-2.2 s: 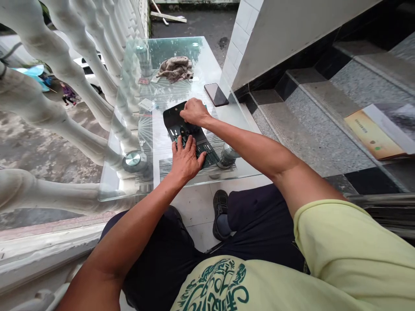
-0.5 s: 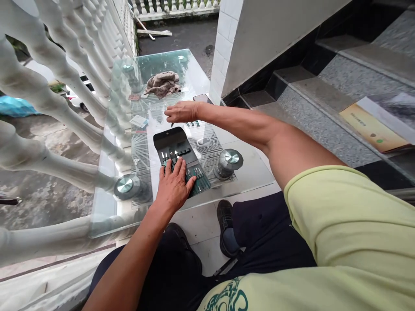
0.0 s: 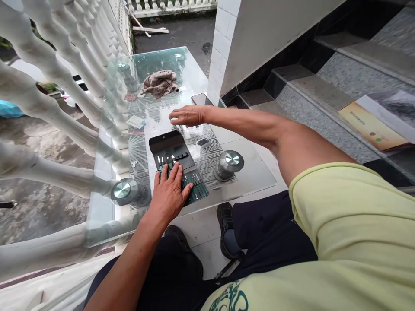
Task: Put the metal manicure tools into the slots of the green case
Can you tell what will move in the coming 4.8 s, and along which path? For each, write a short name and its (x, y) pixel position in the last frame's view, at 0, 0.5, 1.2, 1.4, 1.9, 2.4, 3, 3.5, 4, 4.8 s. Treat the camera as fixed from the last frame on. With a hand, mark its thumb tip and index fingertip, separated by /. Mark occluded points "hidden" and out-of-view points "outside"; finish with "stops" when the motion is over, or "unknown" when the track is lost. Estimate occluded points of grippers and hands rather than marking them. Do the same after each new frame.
small manicure scissors: hidden hidden (162, 170) (163, 171) (180, 162) (166, 127) stops
small green-handled scissors: hidden hidden hidden hidden (161, 167) (161, 167) (161, 167) (161, 175) (133, 157) (154, 131)
left hand: (188, 183)/(182, 167) (190, 181)/(182, 166) (152, 176)/(160, 170) (158, 175)/(165, 171) (165, 180)/(163, 174) (164, 182)/(162, 173) (163, 181)/(165, 180) (162, 185)/(165, 186) (132, 167)/(133, 170) (147, 135)/(148, 135)

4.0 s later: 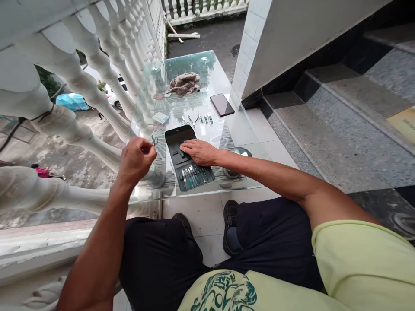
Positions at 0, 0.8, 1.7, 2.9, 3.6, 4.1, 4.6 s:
small green-handled scissors: (154, 141) (173, 124) stops
small nail clipper: (186, 151) (186, 151) (186, 151) (189, 153) (204, 130) (198, 122) hidden
left hand: (153, 150)/(154, 152) (168, 127)/(169, 127) (177, 153)/(185, 148) (181, 151)/(187, 144) (193, 123)/(197, 124) (198, 132)/(200, 131) (196, 128)/(194, 127)
right hand: (190, 155)/(178, 152) (207, 158)/(198, 158) (189, 156)/(191, 152) (188, 158)/(192, 153) (201, 134)/(204, 131) (199, 128)/(199, 126) unknown

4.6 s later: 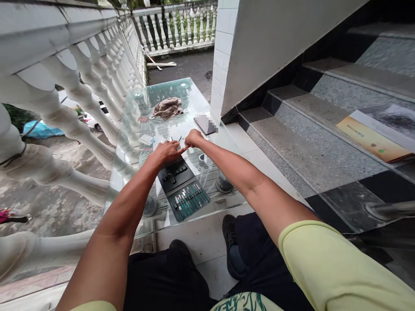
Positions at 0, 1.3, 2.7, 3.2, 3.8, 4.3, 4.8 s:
slim green-handled manicure tool: hidden hidden (206, 189) (203, 186) (203, 184) (219, 182) (222, 168)
left hand: (185, 149)/(182, 148) (164, 166)/(159, 150) (194, 187)/(200, 175) (193, 185)/(197, 173) (194, 183)/(199, 171) (193, 183)/(199, 170) (191, 183)/(197, 172)

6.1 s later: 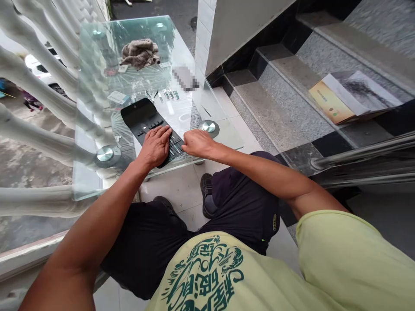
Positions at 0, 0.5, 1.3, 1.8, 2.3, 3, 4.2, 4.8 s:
slim metal manicure tool: (180, 142) (178, 141) (203, 108) (206, 105) (204, 106) (201, 109) (206, 110) (206, 110)
slim green-handled manicure tool: hidden hidden hidden hidden hidden hidden (175, 143) (201, 121)
right hand: (184, 146)/(185, 145) (183, 150)/(182, 143) (209, 120)/(207, 115) (209, 112)/(210, 106) (208, 111)/(207, 109) (207, 109)/(204, 109) (181, 146)/(180, 143) (208, 127)/(206, 125)

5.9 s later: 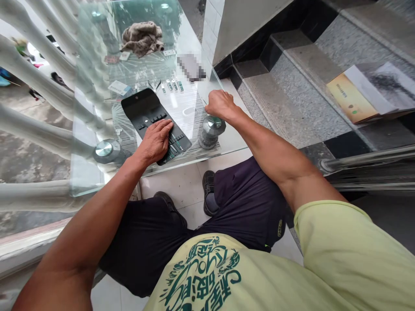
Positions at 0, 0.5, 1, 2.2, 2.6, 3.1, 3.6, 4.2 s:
slim metal manicure pick: hidden (177, 145) (178, 146) (178, 139) (177, 139) (176, 137) (182, 151) (188, 150)
right hand: (210, 107)/(210, 104) (181, 146)/(184, 146) (184, 147)/(183, 145) (183, 140)/(183, 139) (181, 140)/(183, 142) (182, 144)/(181, 138) (188, 150)/(189, 145) (191, 148)/(191, 145)

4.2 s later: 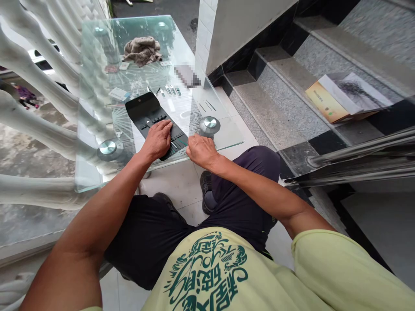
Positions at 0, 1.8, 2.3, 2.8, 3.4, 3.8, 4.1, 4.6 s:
slim metal manicure pick: (187, 149) hidden (198, 108) stops
slim metal manicure tool: hidden hidden (177, 142) (176, 142) (194, 109) stops

